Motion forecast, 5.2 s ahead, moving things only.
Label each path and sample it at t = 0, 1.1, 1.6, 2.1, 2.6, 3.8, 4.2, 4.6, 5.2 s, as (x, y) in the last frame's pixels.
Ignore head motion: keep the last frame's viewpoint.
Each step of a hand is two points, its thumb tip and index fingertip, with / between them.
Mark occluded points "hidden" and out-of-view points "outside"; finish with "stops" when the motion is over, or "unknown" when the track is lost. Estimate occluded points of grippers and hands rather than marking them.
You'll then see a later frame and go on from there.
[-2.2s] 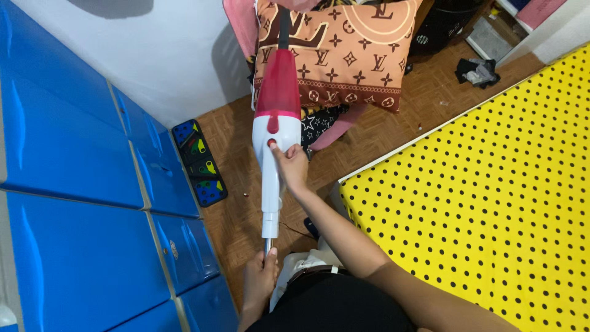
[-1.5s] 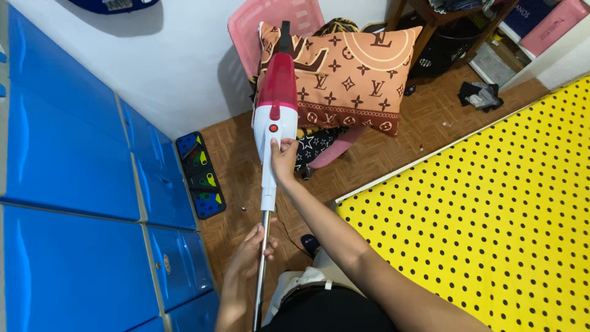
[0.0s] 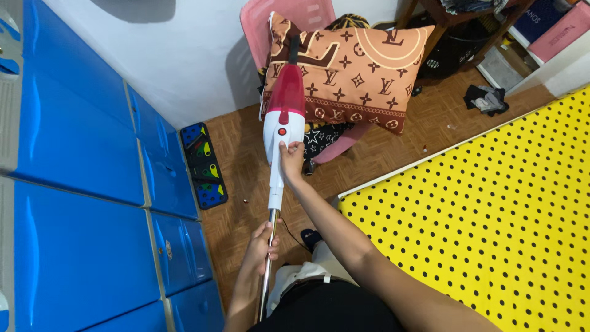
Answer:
red and white stick vacuum cleaner: (281, 135) (265, 172) (263, 189) (262, 200) (260, 216) (334, 183) (376, 133) (379, 141) (374, 151)
left hand: (269, 224)/(280, 223) (255, 265)/(267, 262) (252, 284)/(265, 281) (253, 299)/(267, 295) (253, 318)/(267, 313) (299, 300)/(297, 272) (341, 236)/(346, 221) (352, 242)/(350, 226) (343, 256)/(340, 238)
right hand: (282, 144)/(290, 146) (265, 179)/(274, 181) (262, 197)/(271, 198) (261, 209)/(270, 210) (261, 223)/(269, 225) (332, 190)/(323, 196) (375, 135)/(361, 140) (378, 143)/(365, 147) (370, 152)/(357, 156)

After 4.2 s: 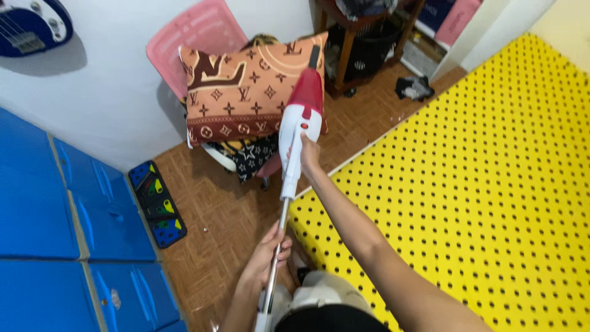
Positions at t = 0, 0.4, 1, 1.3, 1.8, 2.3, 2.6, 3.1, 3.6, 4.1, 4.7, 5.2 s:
red and white stick vacuum cleaner: (300, 130) (305, 137) (301, 147) (294, 151) (281, 153) (265, 149) (263, 147) (258, 144) (269, 146) (260, 142) (270, 138) (268, 137)
left hand: (281, 231)/(286, 217) (293, 235)/(293, 222) (287, 251)/(285, 235) (281, 259)/(281, 242) (274, 263)/(274, 246) (265, 258)/(269, 244) (265, 256)/(269, 241) (265, 256)/(266, 240) (272, 252)/(276, 239) (267, 248)/(269, 235) (270, 246)/(275, 234) (270, 242)/(274, 230)
right hand: (303, 133)/(294, 140) (308, 140)/(298, 146) (302, 149)/(293, 155) (294, 152)/(286, 160) (281, 153)/(275, 162) (265, 149)/(262, 158) (263, 148)/(260, 158) (259, 146)/(257, 160) (268, 146)/(268, 158) (259, 143)/(259, 156) (269, 140)/(268, 152) (266, 138)/(267, 149)

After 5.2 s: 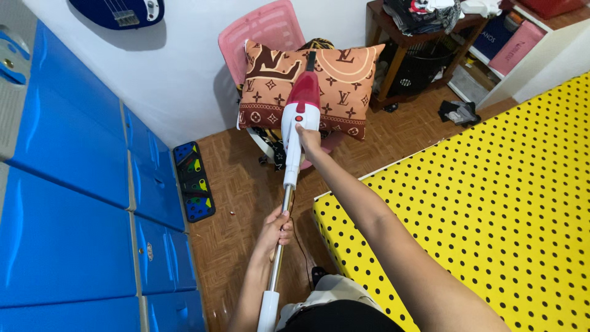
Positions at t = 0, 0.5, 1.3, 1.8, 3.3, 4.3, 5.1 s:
red and white stick vacuum cleaner: (299, 121) (299, 126) (300, 149) (298, 157) (295, 185) (295, 197) (290, 187)
left hand: (287, 213)/(291, 203) (287, 220)/(291, 209) (285, 247)/(290, 234) (284, 256)/(289, 243) (280, 289)/(283, 273) (284, 293)/(287, 279) (276, 306)/(276, 285)
right hand: (297, 124)/(296, 135) (299, 129)/(297, 139) (299, 151)/(297, 162) (296, 157)/(296, 170) (295, 186)/(293, 195) (295, 197)/(293, 206) (292, 185)/(287, 193)

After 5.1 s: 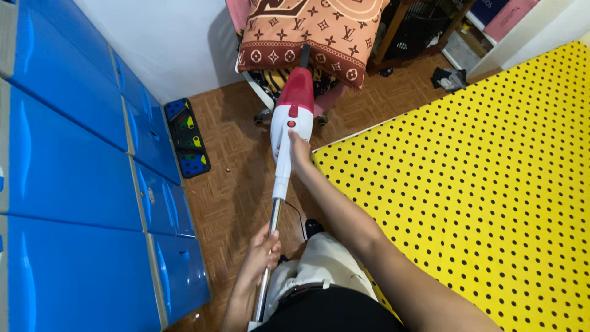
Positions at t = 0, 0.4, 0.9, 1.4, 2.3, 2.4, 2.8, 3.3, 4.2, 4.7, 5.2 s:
red and white stick vacuum cleaner: (290, 127) (292, 143) (295, 153) (283, 108) (290, 86) (289, 86) (287, 90) (286, 86) (282, 91) (291, 110) (314, 127)
left hand: (278, 232)/(276, 217) (279, 240)/(277, 226) (281, 262)/(279, 246) (276, 221)/(272, 206) (280, 179)/(280, 170) (280, 180)/(279, 170) (278, 183)/(278, 174) (277, 182)/(277, 173) (274, 191)/(272, 179) (276, 208)/(276, 197) (285, 219)/(284, 202)
right hand: (291, 129)/(285, 137) (293, 138)/(286, 148) (296, 151)/(286, 159) (291, 116)/(281, 118) (294, 97)/(287, 100) (294, 97)/(287, 100) (292, 100)/(286, 102) (291, 96)/(286, 98) (286, 94)/(279, 102) (295, 111)/(287, 120) (327, 124)/(311, 130)

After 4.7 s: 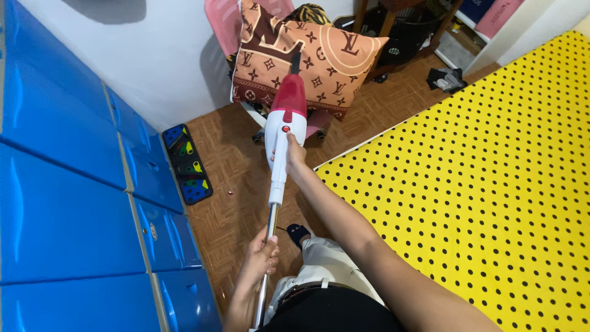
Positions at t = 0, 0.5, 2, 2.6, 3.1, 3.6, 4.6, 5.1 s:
red and white stick vacuum cleaner: (285, 132) (311, 147) (354, 153) (361, 151) (357, 157) (360, 147) (375, 153) (375, 153)
left hand: (276, 237)/(276, 224) (287, 247)/(284, 228) (309, 201)/(308, 198) (314, 180)/(311, 186) (310, 185)/(308, 188) (310, 168)/(311, 173) (229, 181)/(240, 180) (250, 163)/(259, 163)
right hand: (289, 131)/(282, 140) (324, 140)/(307, 148) (362, 158)/(344, 157) (370, 152)/(353, 151) (363, 157)/(351, 159) (340, 160)/(333, 164) (292, 181)/(286, 179) (301, 172)/(294, 169)

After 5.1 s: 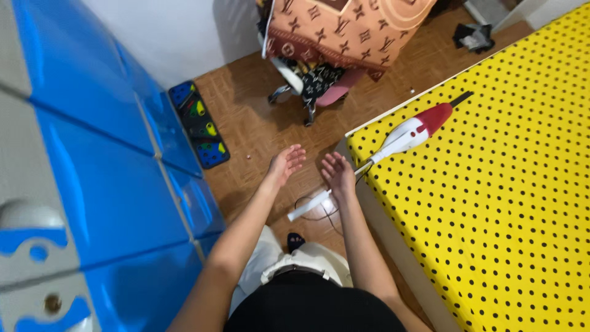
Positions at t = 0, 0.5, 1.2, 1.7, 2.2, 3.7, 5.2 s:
peach and brown patterned pillow: (341, 26) (341, 26) (341, 26) (344, 16) (359, 11) outside outside
left hand: (291, 147)/(299, 146) (300, 100)/(307, 105) (313, 61)/(320, 66) (302, 17)/(272, 5) outside outside outside
right hand: (344, 158)/(335, 153) (331, 133)/(324, 129) (352, 94)/(348, 91) (405, 34)/(412, 39) (436, 47)/(432, 52) (451, 66)/(430, 72) outside

